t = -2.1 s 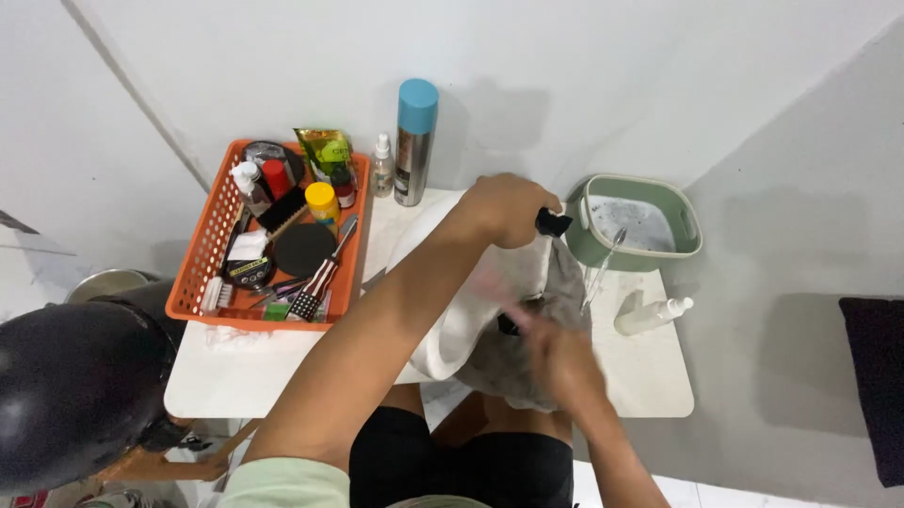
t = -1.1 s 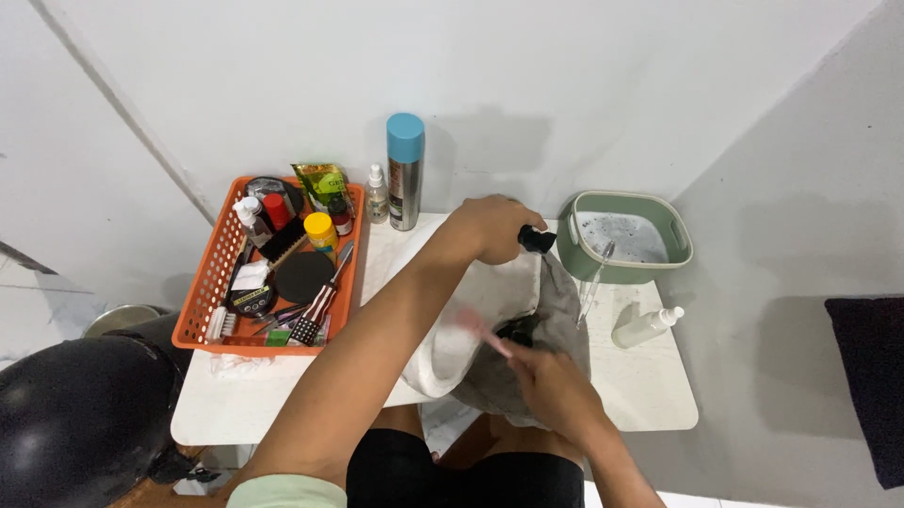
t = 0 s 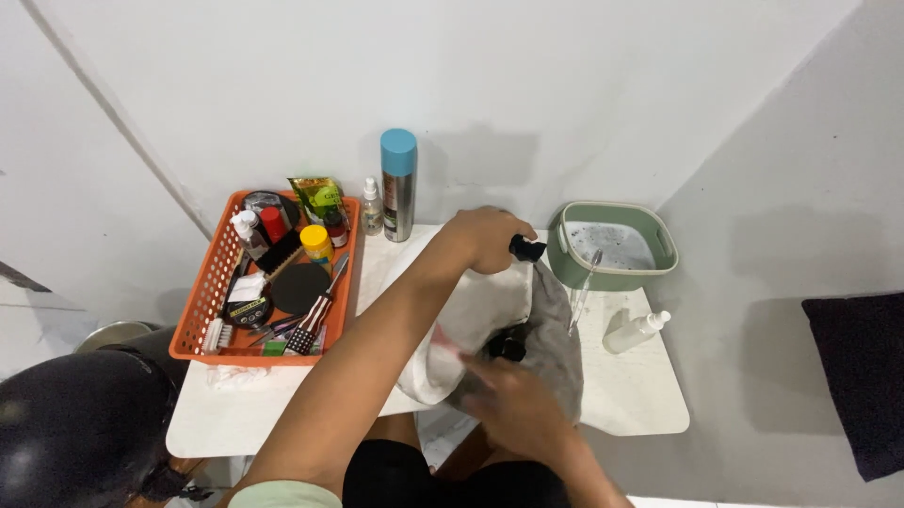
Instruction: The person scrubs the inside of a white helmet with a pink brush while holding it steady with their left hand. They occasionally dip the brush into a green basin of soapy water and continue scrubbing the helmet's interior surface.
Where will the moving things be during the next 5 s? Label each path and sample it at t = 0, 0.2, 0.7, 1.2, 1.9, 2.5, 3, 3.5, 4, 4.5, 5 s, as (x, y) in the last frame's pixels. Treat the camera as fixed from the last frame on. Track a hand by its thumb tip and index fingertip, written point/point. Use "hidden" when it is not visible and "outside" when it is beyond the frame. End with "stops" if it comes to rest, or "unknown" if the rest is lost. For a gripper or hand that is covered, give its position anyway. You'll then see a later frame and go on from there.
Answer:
white helmet: (460, 310) (461, 312) (444, 301) (448, 295) (436, 286) (463, 275) (465, 280) (462, 278) (454, 279) stops
pink brush: (460, 356) (452, 353) (472, 336) (470, 331) (481, 332) (511, 337) (640, 255) (628, 243) (499, 294) (490, 302) (502, 304)
left hand: (505, 249)/(537, 237) (528, 254)/(534, 224) (430, 214)/(432, 199) (432, 347)/(352, 309) (424, 256)/(434, 196) (494, 215)/(483, 186) (492, 213)/(482, 187) (489, 217)/(477, 190) (475, 219)/(466, 190) (458, 213)/(453, 186) (472, 223)/(465, 190)
right hand: (465, 399)/(459, 356) (433, 418)/(444, 360) (462, 379)/(463, 354) (460, 381)/(461, 357) (499, 364)/(486, 339) (543, 357)/(531, 342) (669, 272)/(664, 265) (662, 265)/(650, 251) (515, 307)/(507, 303) (509, 318)/(501, 312) (530, 327)/(518, 317)

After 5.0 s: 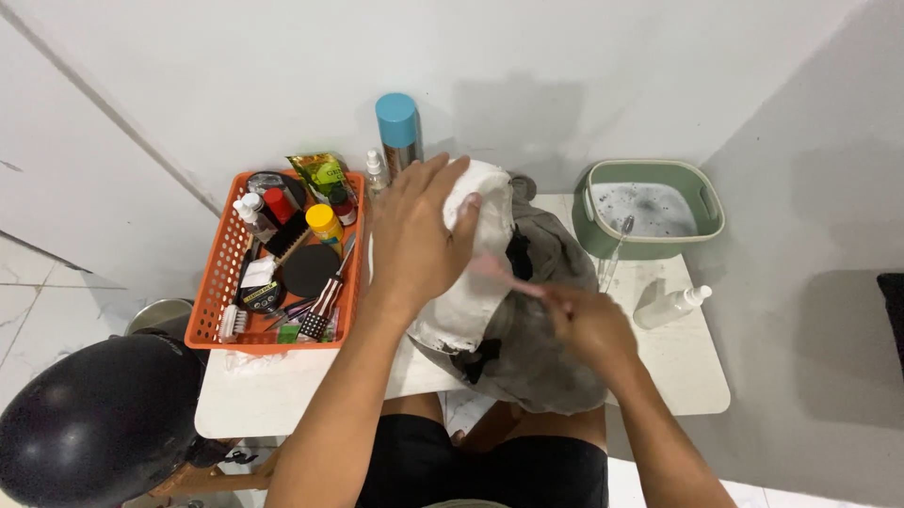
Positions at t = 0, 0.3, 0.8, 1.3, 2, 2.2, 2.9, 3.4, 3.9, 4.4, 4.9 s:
pink brush: (517, 284) (485, 321) (521, 278) (483, 319) (523, 289) (492, 330) (530, 294) (508, 324) (477, 322) (506, 273) (473, 322)
left hand: (473, 202)/(465, 163) (485, 201)/(476, 162) (493, 200)/(481, 164) (486, 200)/(482, 161) (492, 199)/(490, 161) (499, 201)/(496, 162) (496, 200)/(493, 162) (497, 204)/(495, 163) (497, 203)/(490, 165) (493, 205)/(486, 164) (485, 206)/(481, 166)
right hand: (548, 308)/(536, 297) (518, 342)/(497, 324) (541, 305)/(529, 290) (507, 336)/(493, 323) (553, 321)/(536, 295) (517, 350)/(504, 336) (560, 329)/(551, 306) (534, 343)/(499, 319) (493, 335)/(472, 321) (525, 298)/(512, 283) (496, 334)/(474, 318)

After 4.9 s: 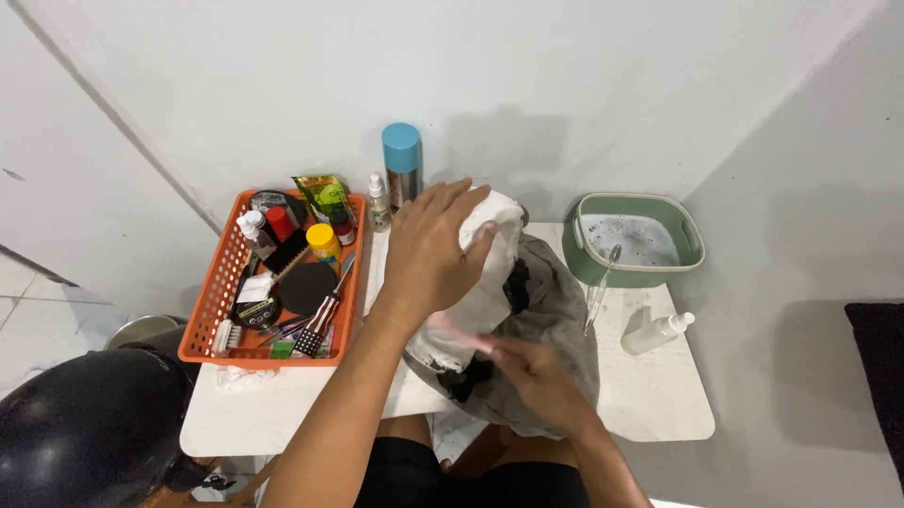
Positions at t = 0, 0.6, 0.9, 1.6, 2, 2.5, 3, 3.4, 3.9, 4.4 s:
pink brush: (470, 339) (461, 346) (518, 293) (467, 353) (521, 307) (530, 287) (523, 322) (465, 393) (533, 289) (510, 284)
right hand: (493, 351)/(472, 335) (483, 360)/(466, 346) (538, 324)/(527, 306) (497, 369)/(483, 356) (548, 346)/(537, 328) (552, 327)/(544, 297) (548, 344)/(538, 327) (500, 404)/(482, 391) (555, 322)/(550, 300) (525, 308)/(518, 291)

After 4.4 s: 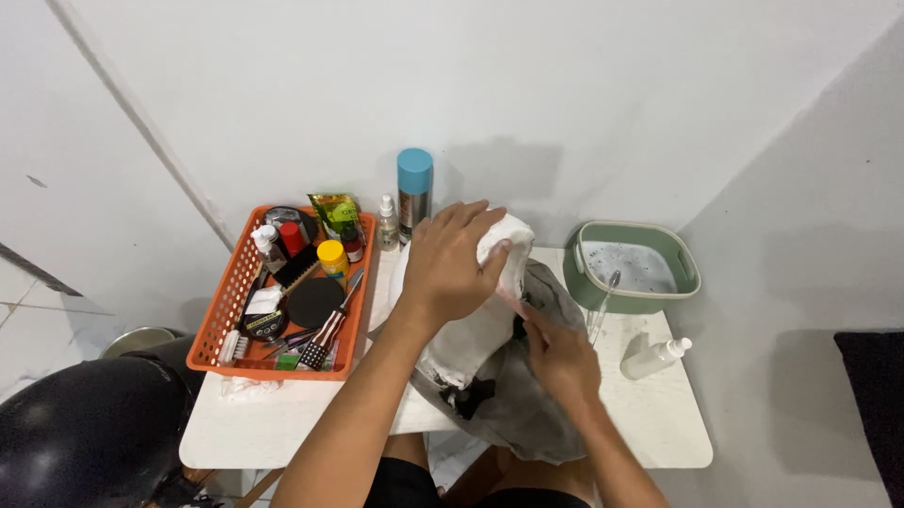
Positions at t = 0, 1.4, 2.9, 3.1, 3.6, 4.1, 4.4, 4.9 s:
white helmet: (463, 301) (468, 302) (462, 319) (444, 316) (479, 325) (464, 310) (462, 299) (463, 294)
pink brush: (514, 305) (504, 337) (494, 394) (500, 400) (521, 424) (528, 388) (549, 357) (596, 322)
left hand: (507, 244)/(502, 212) (506, 244)/(506, 213) (398, 366)/(392, 328) (426, 390)/(355, 318) (426, 325)/(391, 271) (458, 285)/(470, 227) (427, 256)/(461, 216) (434, 262)/(465, 217)
right hand: (529, 328)/(522, 312) (507, 346)/(502, 348) (490, 403)/(474, 386) (495, 406)/(479, 386) (505, 409)/(485, 389) (520, 392)/(512, 376) (532, 377)/(524, 357) (577, 369)/(572, 346)

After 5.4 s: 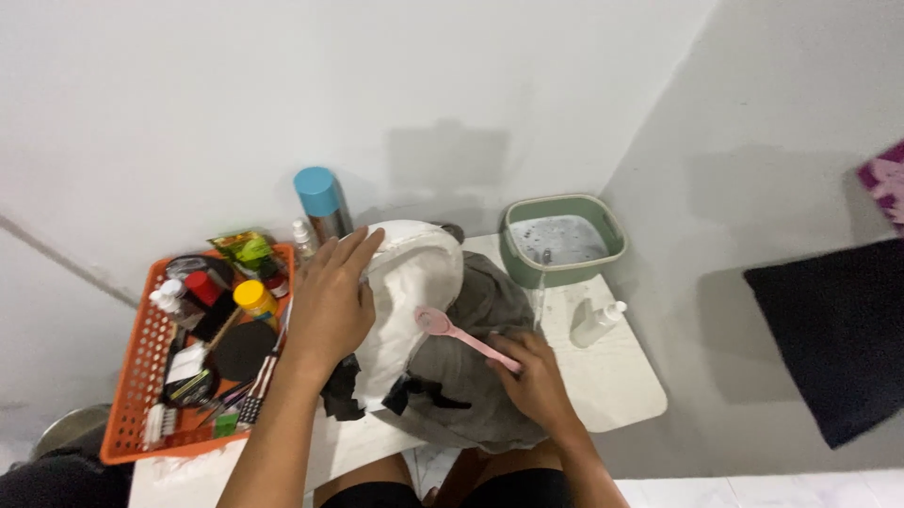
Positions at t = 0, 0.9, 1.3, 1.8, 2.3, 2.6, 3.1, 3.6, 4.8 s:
white helmet: (393, 308) (397, 305) (393, 306) (388, 308) (383, 311) (388, 312) (390, 309) (391, 309) (419, 317)
pink brush: (469, 340) (457, 371) (457, 371) (457, 371) (457, 371) (457, 371) (457, 371) (466, 360) (607, 235)
translucent spray bottle with white nozzle: (596, 325) (614, 323) hidden hidden hidden (560, 322) (613, 330) (606, 330) (606, 330)
left hand: (356, 288)/(378, 233) (354, 295)/(378, 237) (354, 293)/(377, 236) (355, 293)/(379, 237) (353, 297)/(376, 239) (355, 300)/(376, 242) (352, 302)/(371, 243) (350, 297)/(368, 241) (386, 295)/(410, 241)
right hand: (490, 361)/(489, 337) (595, 310)/(626, 298) (463, 303)/(461, 345) (421, 284)/(426, 311) (441, 287)/(440, 303) (545, 306)/(543, 303) (578, 323)/(629, 308) (496, 382)/(492, 369) (627, 248)/(620, 235)

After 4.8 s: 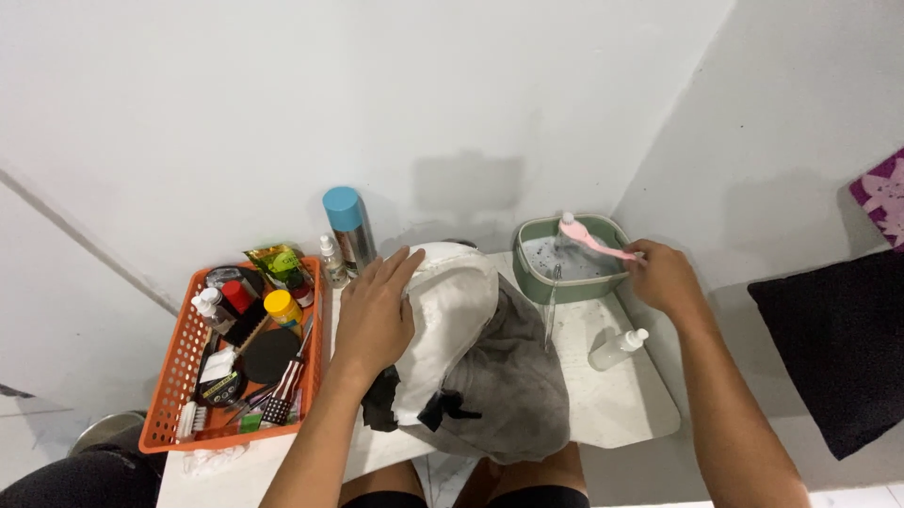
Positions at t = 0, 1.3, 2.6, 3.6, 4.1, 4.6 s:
pink brush: (600, 247) (444, 353) (413, 364) (453, 298) (446, 302) (424, 361)
right hand: (632, 265)/(626, 254) (464, 369)/(462, 364) (466, 381)/(456, 383) (506, 331)/(504, 317) (490, 332)/(482, 312) (468, 366)/(455, 360)

